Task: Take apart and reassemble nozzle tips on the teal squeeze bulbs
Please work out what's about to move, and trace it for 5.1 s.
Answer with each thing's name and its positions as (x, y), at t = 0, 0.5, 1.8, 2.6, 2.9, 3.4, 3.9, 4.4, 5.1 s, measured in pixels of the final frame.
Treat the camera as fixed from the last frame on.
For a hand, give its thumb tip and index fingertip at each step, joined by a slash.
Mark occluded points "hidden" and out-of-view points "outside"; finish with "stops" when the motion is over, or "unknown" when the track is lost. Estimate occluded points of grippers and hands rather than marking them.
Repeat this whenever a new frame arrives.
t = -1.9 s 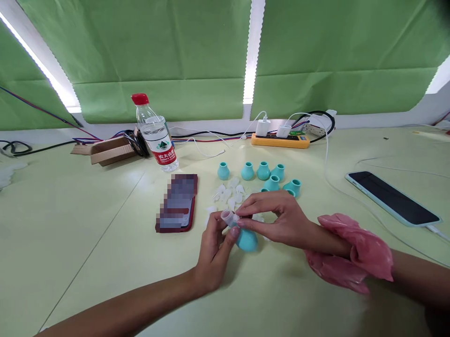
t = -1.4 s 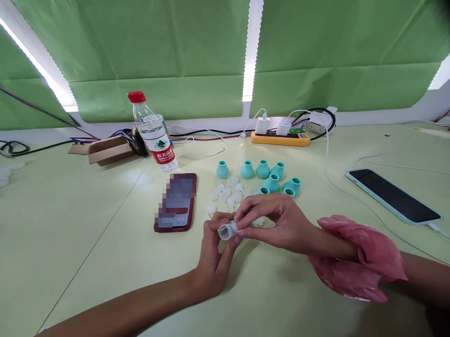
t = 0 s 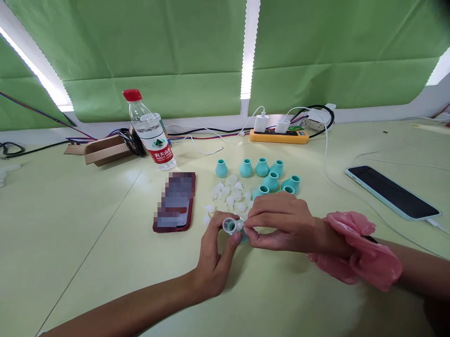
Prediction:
teal squeeze bulb: (241, 234) (241, 235) (239, 248) (240, 232) (243, 218) (295, 171) stops
teal squeeze bulb: (261, 192) (261, 192) (261, 192) (261, 192) (261, 192) (261, 192) (261, 192) (264, 195) (261, 167)
clear plastic connector tube: (231, 226) (229, 223) (260, 236) hidden hidden hidden hidden hidden hidden
left hand: (235, 235)/(237, 224) (233, 233)/(235, 221) (259, 253)/(256, 247) (245, 236)/(249, 212) (249, 232)/(239, 202) (272, 226)/(255, 185) (261, 205)/(251, 187) (245, 198)/(254, 187) (261, 195)/(254, 192)
right hand: (248, 226)/(252, 235) (242, 228)/(242, 231) (242, 240)/(266, 245) (246, 196)/(248, 185) (252, 217)/(244, 207) (292, 160)/(302, 168) (306, 183)/(304, 172) (261, 198)/(253, 193) (260, 162)/(258, 157)

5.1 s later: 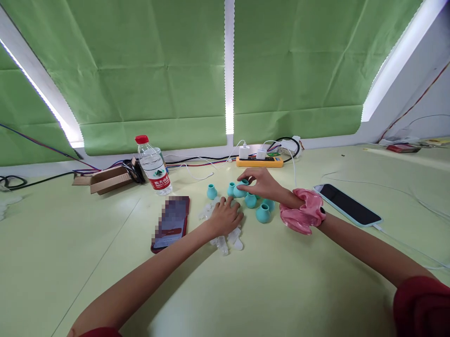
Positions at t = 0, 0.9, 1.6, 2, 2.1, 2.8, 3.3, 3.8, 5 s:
teal squeeze bulb: (240, 190) (237, 201) stops
clear plastic connector tube: hidden hidden hidden hidden hidden hidden (255, 237) (255, 241) (231, 239)
left hand: (243, 213)/(239, 211) (208, 198)/(209, 183) (239, 241)/(231, 215) (235, 244)/(232, 218) (232, 236)/(231, 220) (225, 249)/(233, 234) (219, 237)/(222, 229) (223, 241)/(226, 238) (222, 238)/(223, 233)
right hand: (238, 187)/(237, 183) (225, 267)/(212, 233) (243, 254)/(232, 228) (243, 245)/(236, 237) (243, 248)/(235, 240) (243, 242)/(236, 235) (246, 236)/(239, 227) (248, 238)/(242, 229) (235, 250)/(237, 242)

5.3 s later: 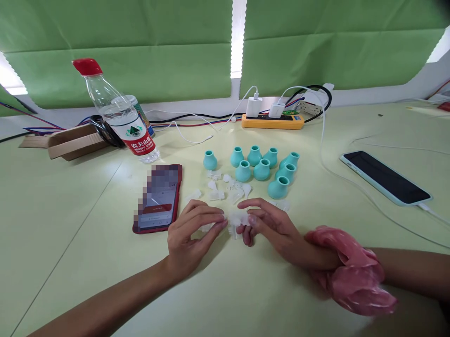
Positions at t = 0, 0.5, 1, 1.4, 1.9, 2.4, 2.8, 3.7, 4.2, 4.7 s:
clear plastic connector tube: (238, 219) (239, 225) (240, 227) (240, 224) (238, 226) (239, 226) (240, 227) (233, 233) (234, 234) (229, 229)
left hand: (225, 227)/(228, 225) (232, 234)/(237, 232) (229, 233)/(240, 226) (231, 231)/(242, 221) (231, 234)/(243, 221) (230, 233)/(245, 224) (228, 236)/(248, 224) (239, 245)/(244, 230) (237, 246)/(243, 228) (230, 238)/(237, 222)
right hand: (249, 221)/(240, 214) (241, 216)/(241, 221) (242, 218)/(242, 227) (243, 219)/(236, 223) (244, 221)/(243, 229) (245, 220)/(243, 228) (246, 220)/(241, 226) (245, 240)/(233, 232) (247, 240)/(232, 225) (275, 193)/(283, 184)

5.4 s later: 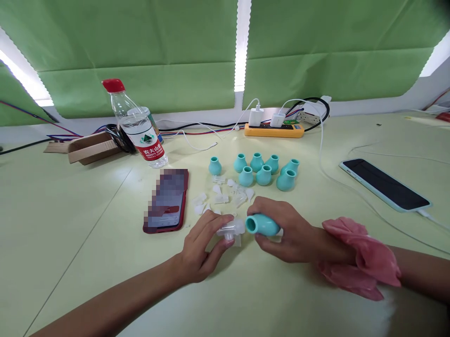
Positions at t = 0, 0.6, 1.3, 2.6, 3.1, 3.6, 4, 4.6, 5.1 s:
teal squeeze bulb: (264, 225) (262, 230) (296, 247) (272, 242) (275, 236) (281, 233) (299, 192) (306, 197) (306, 197)
clear plastic connector tube: (233, 227) (239, 230) (280, 246) (248, 239) (253, 237) (256, 234) (303, 180) (320, 185) (319, 186)
white nozzle tip: hidden hidden hidden (236, 238) (240, 237) (242, 234) (305, 170) (329, 177) (327, 178)
left hand: (228, 240)/(237, 223) (236, 242)/(247, 222) (234, 247)/(239, 222) (234, 240)/(242, 243) (236, 244)/(245, 234) (236, 241)/(247, 211) (225, 222)/(232, 207) (215, 217)/(229, 211) (225, 219)/(232, 212)
right hand: (257, 234)/(251, 224) (261, 230)/(259, 231) (276, 259)/(280, 246) (257, 250)/(250, 239) (260, 252)/(262, 247) (267, 239)/(263, 231) (296, 189)/(309, 186) (315, 189)/(314, 168) (255, 223)/(249, 213)

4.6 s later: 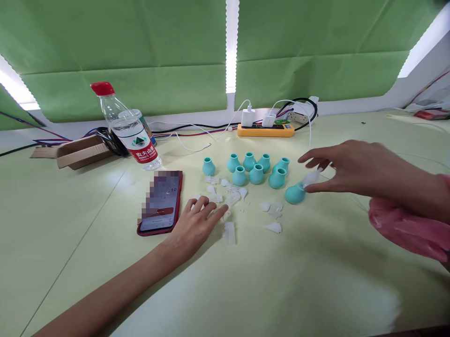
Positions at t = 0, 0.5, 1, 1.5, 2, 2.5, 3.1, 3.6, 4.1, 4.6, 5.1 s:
clear plastic connector tube: (230, 233) (230, 233) (230, 233) (230, 233) (234, 239) (235, 225) (234, 224) (235, 224) (235, 228) (235, 231) (226, 224)
left hand: (209, 217)/(223, 211) (219, 218)/(226, 211) (219, 220)/(228, 214) (224, 223)/(231, 214) (222, 219)/(227, 215) (224, 220)/(230, 221) (230, 229)/(236, 224) (229, 230)/(240, 221) (229, 230)/(237, 222) (239, 240)/(242, 227) (228, 232)/(228, 213)
right hand: (303, 186)/(302, 166) (248, 221)/(242, 212) (245, 220)/(236, 217) (244, 215)/(237, 216) (240, 241)/(236, 237) (246, 228)/(238, 230) (244, 230)/(239, 231) (243, 231)/(239, 229) (248, 234)/(243, 237) (250, 238)/(245, 240) (253, 182)/(251, 161)

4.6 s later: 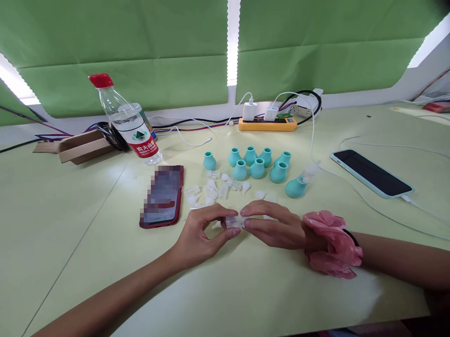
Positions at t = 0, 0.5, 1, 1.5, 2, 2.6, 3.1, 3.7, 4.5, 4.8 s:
teal squeeze bulb: (257, 168) (256, 169) (261, 190) (252, 206) (249, 215) (266, 222) (265, 221) (263, 225) (264, 171) (262, 177)
clear plastic connector tube: (235, 222) (227, 215) (220, 210) (224, 211) (226, 219) (251, 218) (241, 218) (242, 224) (270, 159) (264, 163)
white nozzle tip: hidden hidden hidden hidden hidden (215, 213) (227, 217) (230, 222) (272, 149) (266, 155)
left hand: (239, 231)/(242, 219) (228, 223)/(228, 205) (225, 220)/(221, 207) (228, 223)/(228, 205) (232, 229)/(235, 210) (219, 217)/(216, 213) (228, 224)/(240, 211) (233, 228)/(243, 214) (208, 217)/(224, 206) (212, 212)/(222, 207)
right hand: (249, 229)/(245, 232) (253, 175)/(252, 155) (259, 196)/(258, 186) (247, 211)/(240, 206) (238, 219)/(235, 217) (250, 227)/(247, 215) (252, 228)/(243, 215) (248, 234)/(249, 231) (263, 169)/(267, 160) (264, 165)/(263, 153)

